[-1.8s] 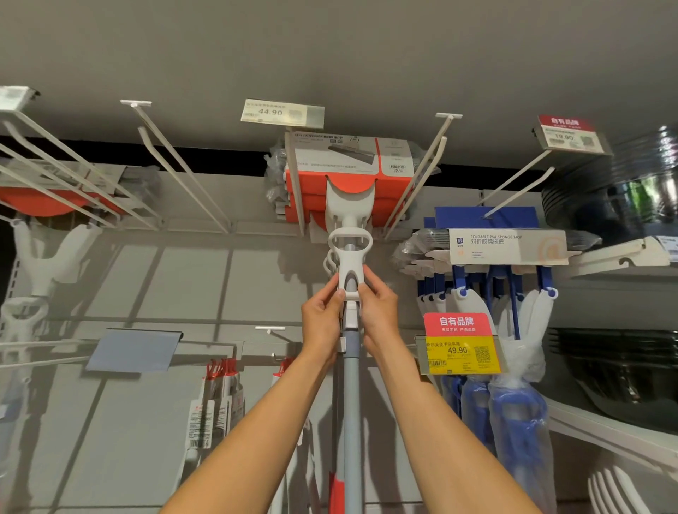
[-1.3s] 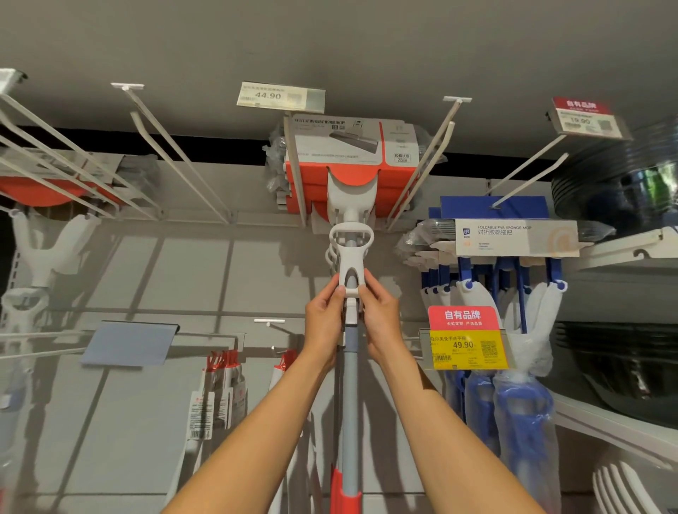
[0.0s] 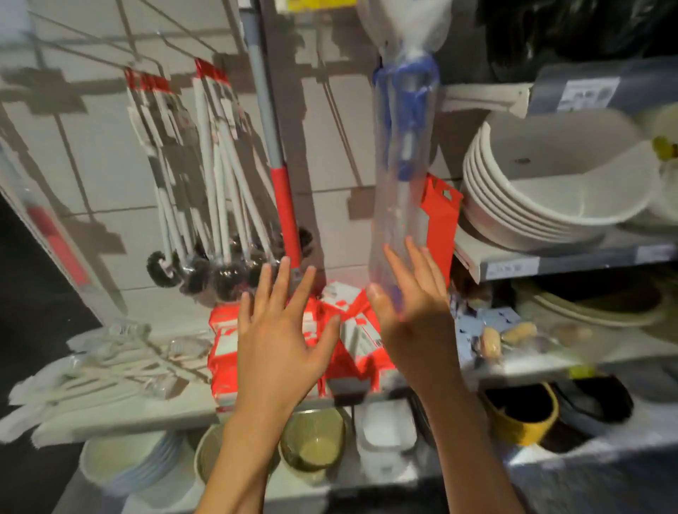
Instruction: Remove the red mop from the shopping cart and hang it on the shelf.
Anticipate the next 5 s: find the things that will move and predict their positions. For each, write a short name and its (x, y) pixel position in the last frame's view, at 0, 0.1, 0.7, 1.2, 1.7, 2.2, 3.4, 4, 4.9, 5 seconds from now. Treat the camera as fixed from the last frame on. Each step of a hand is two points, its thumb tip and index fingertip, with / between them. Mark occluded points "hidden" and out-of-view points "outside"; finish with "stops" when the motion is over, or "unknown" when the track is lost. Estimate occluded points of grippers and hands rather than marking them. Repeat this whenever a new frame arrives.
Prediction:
left hand: (336, 314)/(313, 266) (348, 343)/(325, 292) (408, 463)/(403, 378) outside unknown
right hand: (372, 282)/(383, 244) (389, 320)/(403, 283) (457, 474)/(506, 414) unknown

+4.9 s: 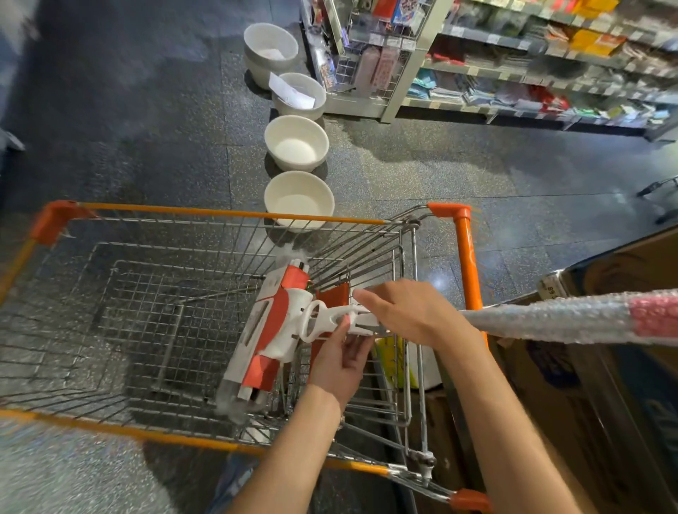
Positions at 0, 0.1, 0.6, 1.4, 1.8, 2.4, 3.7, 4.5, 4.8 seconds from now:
red sponge mop with bubble-wrapped handle: (355, 320) (353, 315) (359, 274) (267, 133) outside hidden hidden hidden hidden
left hand: (352, 319)/(358, 318) (352, 316)/(359, 314) (362, 310)/(375, 308) unknown
right hand: (351, 287)/(383, 315) (351, 286)/(382, 313) (384, 279)/(451, 318) unknown

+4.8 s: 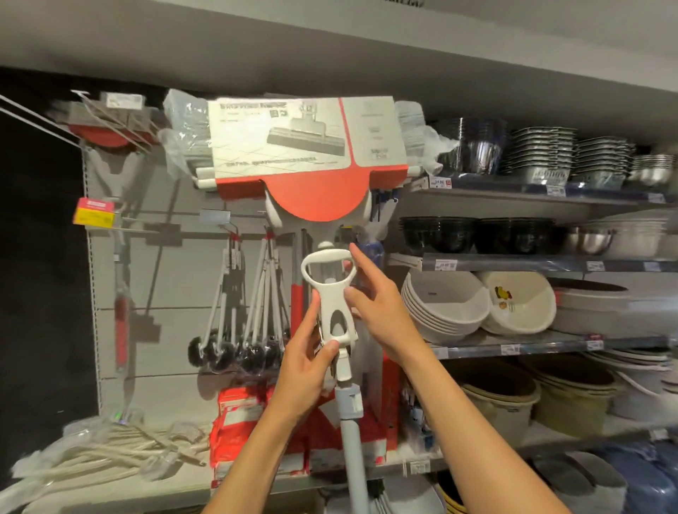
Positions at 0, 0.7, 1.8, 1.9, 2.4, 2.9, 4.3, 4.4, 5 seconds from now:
red sponge mop with bubble-wrapped handle: (335, 305) (332, 297) (279, 210) (282, 207) (303, 202) (324, 186) (306, 162) stops
left hand: (339, 336)/(319, 292) (340, 341)/(299, 258) (280, 236)/(256, 179) (281, 233)/(258, 176) (302, 222)/(285, 173) (324, 199)/(309, 160) (305, 172)/(293, 137) (305, 173)/(293, 140) (309, 171)/(299, 139)
right hand: (347, 289)/(348, 244) (343, 298)/(355, 246) (288, 214)/(300, 178) (291, 210)/(306, 174) (311, 204)/(325, 174) (329, 186)/(345, 159) (310, 162)/(320, 138) stops

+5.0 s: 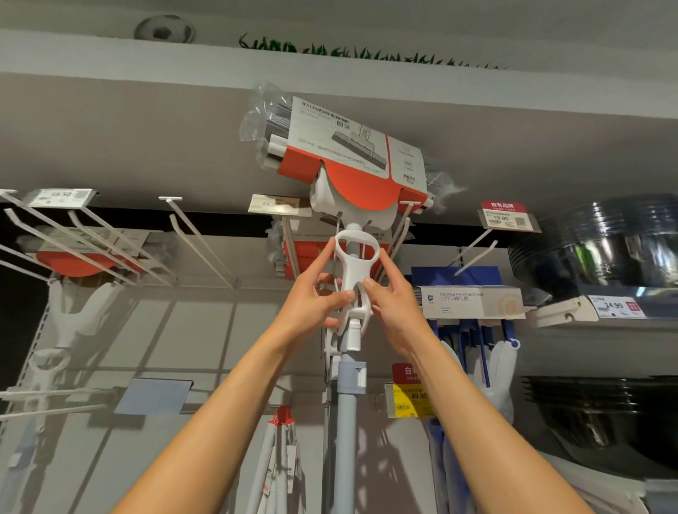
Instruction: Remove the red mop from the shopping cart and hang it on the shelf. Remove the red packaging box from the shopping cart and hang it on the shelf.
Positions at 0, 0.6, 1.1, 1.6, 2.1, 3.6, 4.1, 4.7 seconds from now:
red sponge mop with bubble-wrapped handle: (355, 278) (358, 290) (353, 303) (341, 307) (340, 311) (334, 329) (332, 367) (332, 367)
left hand: (354, 294)/(335, 236) (355, 303)/(344, 252) (352, 319)/(337, 273) (335, 322)/(327, 276) (332, 334)/(332, 298) (322, 374)/(324, 353) outside/(246, 481) unknown
right hand: (362, 281)/(373, 244) (360, 296)/(365, 266) (350, 308)/(362, 274) (349, 315)/(357, 279) (348, 320)/(363, 284) (342, 364)/(349, 342) outside/(345, 452) unknown

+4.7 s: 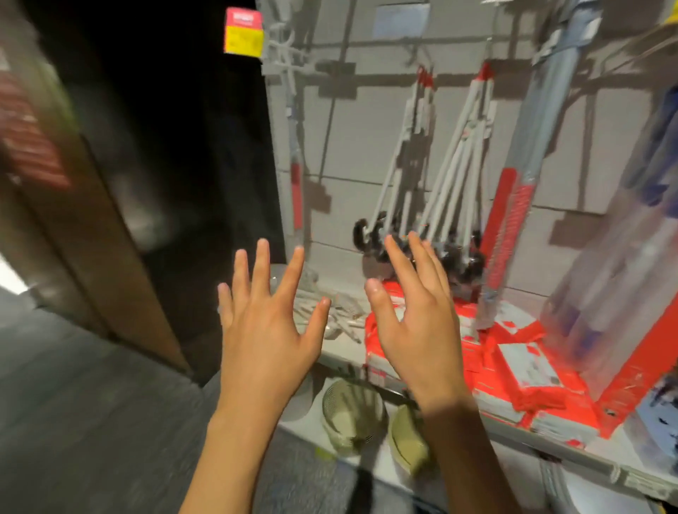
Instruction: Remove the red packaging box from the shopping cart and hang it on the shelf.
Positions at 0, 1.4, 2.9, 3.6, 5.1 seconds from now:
left hand: (326, 299)/(299, 246) outside outside outside outside
right hand: (372, 279)/(385, 232) outside outside outside outside

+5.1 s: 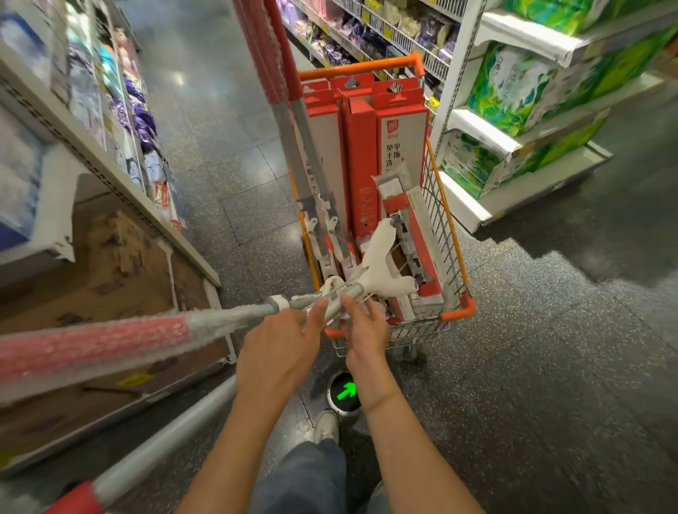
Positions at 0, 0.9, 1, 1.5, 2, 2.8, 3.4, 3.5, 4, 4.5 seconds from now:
red sponge mop with white Y-shaped neck: (358, 288) (398, 274) (417, 273) (548, 319) outside hidden hidden hidden hidden hidden
left hand: (322, 300)/(314, 322) (320, 430)/(324, 414) (334, 432)/(335, 410) (437, 502)/(449, 431) outside unknown
right hand: (339, 298)/(346, 294) (376, 332)/(389, 307) (394, 337)/(410, 310) (518, 438)/(560, 420) outside unknown

